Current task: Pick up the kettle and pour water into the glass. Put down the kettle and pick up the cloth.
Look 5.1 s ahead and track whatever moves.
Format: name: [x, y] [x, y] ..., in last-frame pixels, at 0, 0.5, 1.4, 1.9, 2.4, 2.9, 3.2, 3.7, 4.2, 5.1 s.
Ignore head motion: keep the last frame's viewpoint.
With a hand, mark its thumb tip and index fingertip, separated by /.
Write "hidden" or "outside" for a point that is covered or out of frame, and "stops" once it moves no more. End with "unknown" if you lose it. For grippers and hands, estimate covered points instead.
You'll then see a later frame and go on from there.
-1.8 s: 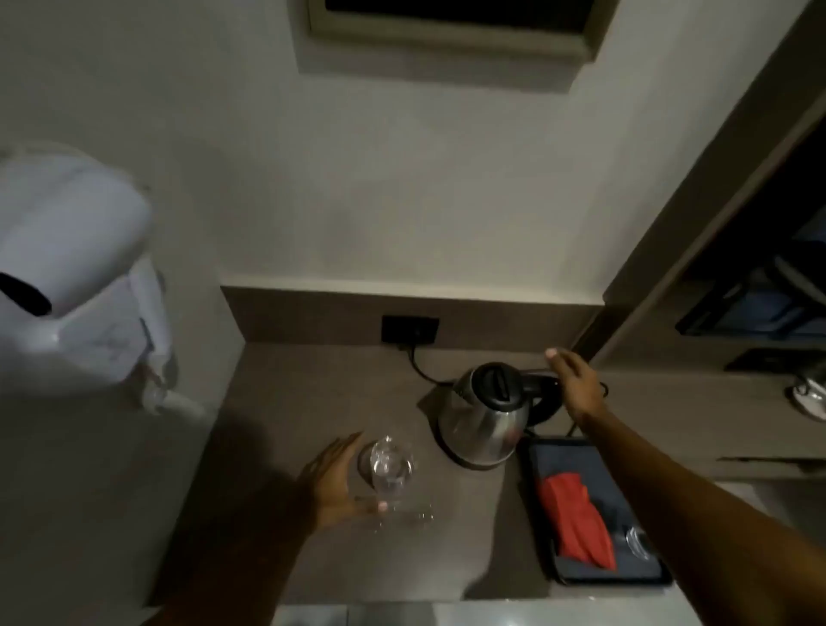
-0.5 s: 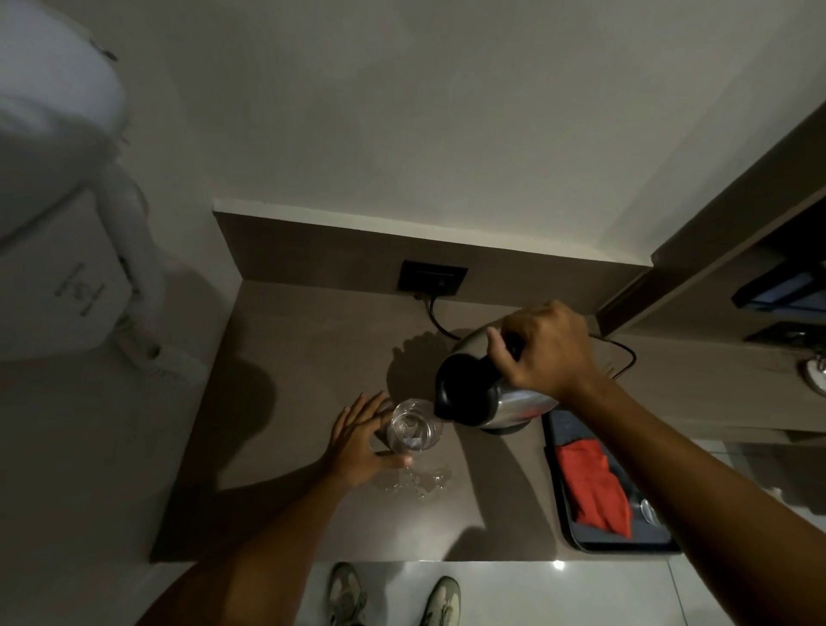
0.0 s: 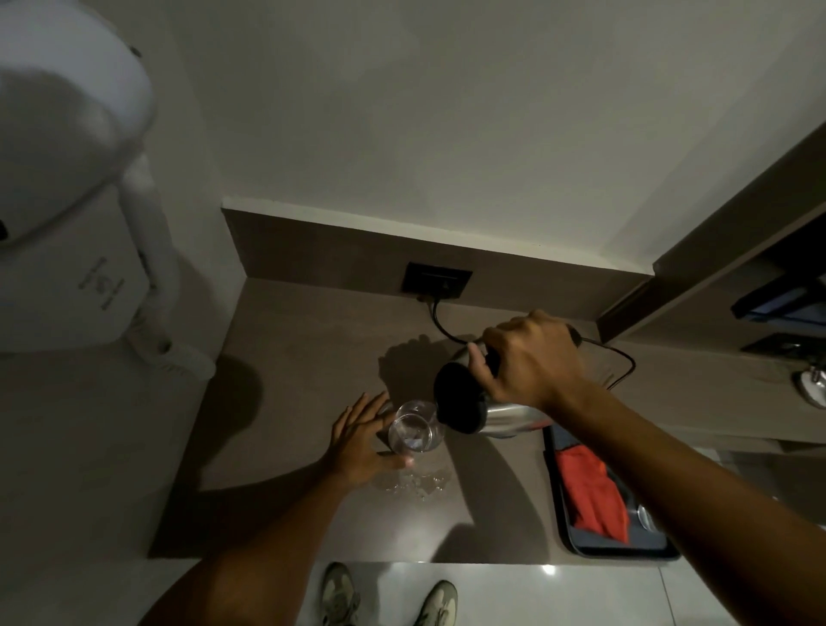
stainless steel electric kettle: [503, 390] [514, 384] [537, 370] [542, 364] [543, 366] [536, 374] [536, 377] [502, 397] [524, 373] [519, 380]
right hand: [472, 336]/[499, 357] [465, 329]/[500, 350] [468, 322]/[508, 338] [468, 313]/[512, 331] [467, 310]/[512, 331] [451, 325]/[498, 342] [447, 328]/[493, 345] [481, 327]/[508, 353] [593, 329]/[584, 350] [598, 354]/[582, 370]

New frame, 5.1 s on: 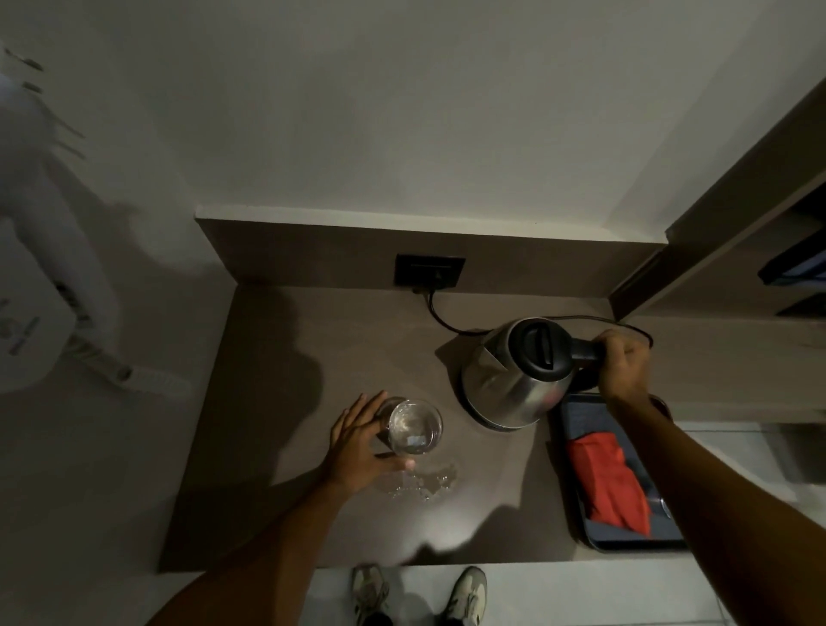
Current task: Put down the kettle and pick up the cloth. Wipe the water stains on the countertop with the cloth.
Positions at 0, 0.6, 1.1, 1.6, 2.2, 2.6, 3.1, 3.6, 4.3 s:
red cloth: [609, 483] [600, 465] [598, 459] [475, 475] [435, 485] [386, 500] [416, 495] [475, 473] [422, 507]
left hand: [416, 464]/[398, 410] [416, 464]/[397, 409] [412, 468]/[395, 415] [366, 476]/[351, 430] [345, 489]/[342, 443] [332, 486]/[341, 444] stops
right hand: [603, 338]/[587, 357] [568, 478]/[597, 441] [593, 493]/[599, 450] [472, 524]/[473, 470] [427, 533]/[428, 479] [382, 558]/[381, 495] [407, 543]/[405, 490] [456, 510]/[469, 468] [424, 548]/[413, 501]

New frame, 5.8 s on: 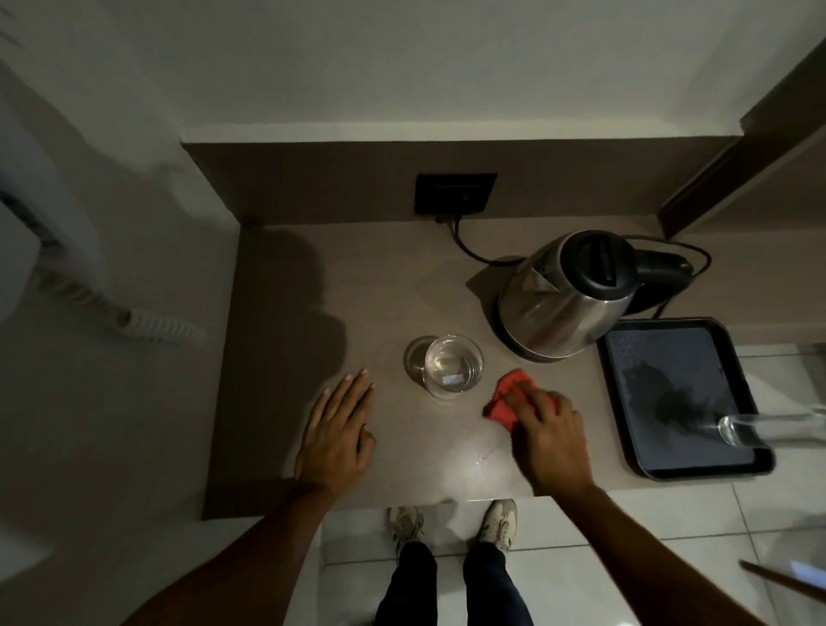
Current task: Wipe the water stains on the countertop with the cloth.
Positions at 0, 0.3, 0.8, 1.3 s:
red cloth: [515, 400] [518, 399] [414, 451] [662, 374]
left hand: [365, 431]/[369, 386] [369, 431]/[370, 387] [376, 429]/[371, 388] [386, 429]/[372, 387]
right hand: [514, 432]/[510, 394] [496, 430]/[512, 389] [406, 495]/[410, 437] [659, 391]/[669, 368]

